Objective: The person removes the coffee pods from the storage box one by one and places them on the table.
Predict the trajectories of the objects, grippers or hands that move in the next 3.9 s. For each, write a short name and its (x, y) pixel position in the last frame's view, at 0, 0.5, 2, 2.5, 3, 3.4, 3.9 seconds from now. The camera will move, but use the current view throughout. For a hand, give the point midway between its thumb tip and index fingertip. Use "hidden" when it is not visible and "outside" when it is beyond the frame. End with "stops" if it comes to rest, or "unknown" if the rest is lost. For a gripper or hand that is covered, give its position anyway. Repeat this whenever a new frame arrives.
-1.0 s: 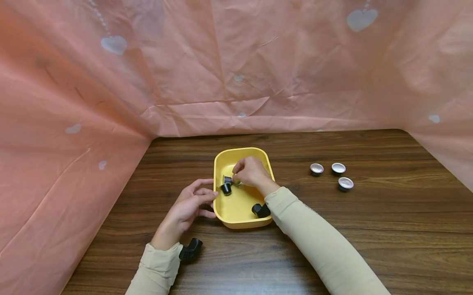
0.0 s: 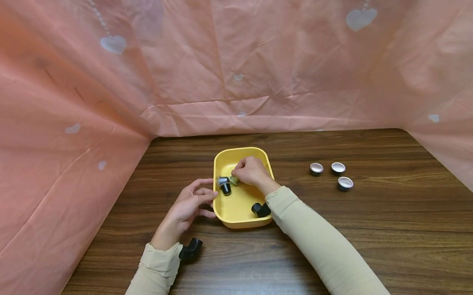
olive green coffee pod: (234, 180) (236, 178) (234, 177) (234, 178) (234, 175) (232, 167) (230, 157)
right hand: (239, 174) (240, 170) (239, 178) (239, 178) (240, 176) (237, 169) (234, 159)

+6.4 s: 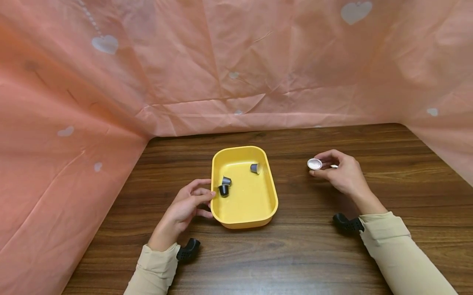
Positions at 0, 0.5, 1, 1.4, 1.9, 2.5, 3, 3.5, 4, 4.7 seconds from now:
olive green coffee pod: (315, 165) (318, 169) (316, 175) stops
right hand: (316, 165) (320, 170) (318, 176) (318, 178) (321, 180) (324, 177) (333, 161) (329, 154) (303, 145) (287, 149)

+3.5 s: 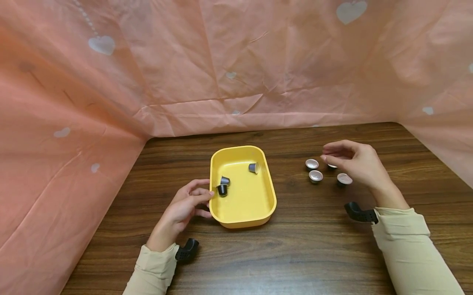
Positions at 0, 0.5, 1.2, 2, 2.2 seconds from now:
right hand: (327, 153) (300, 145) (285, 148) (269, 149) (262, 149)

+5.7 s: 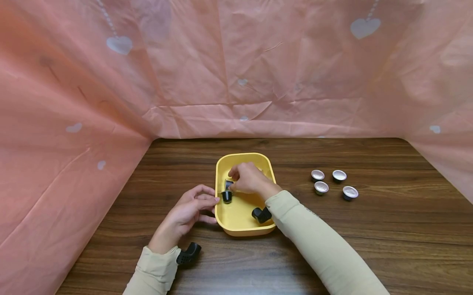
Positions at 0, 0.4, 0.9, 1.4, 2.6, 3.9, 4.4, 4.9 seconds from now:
blue-gray coffee pod: (229, 185) (229, 185) (229, 185) (229, 174) (226, 160) (289, 155) (295, 161) (294, 167)
right hand: (234, 183) (232, 186) (232, 187) (230, 176) (229, 161) (293, 157) (298, 163) (298, 168)

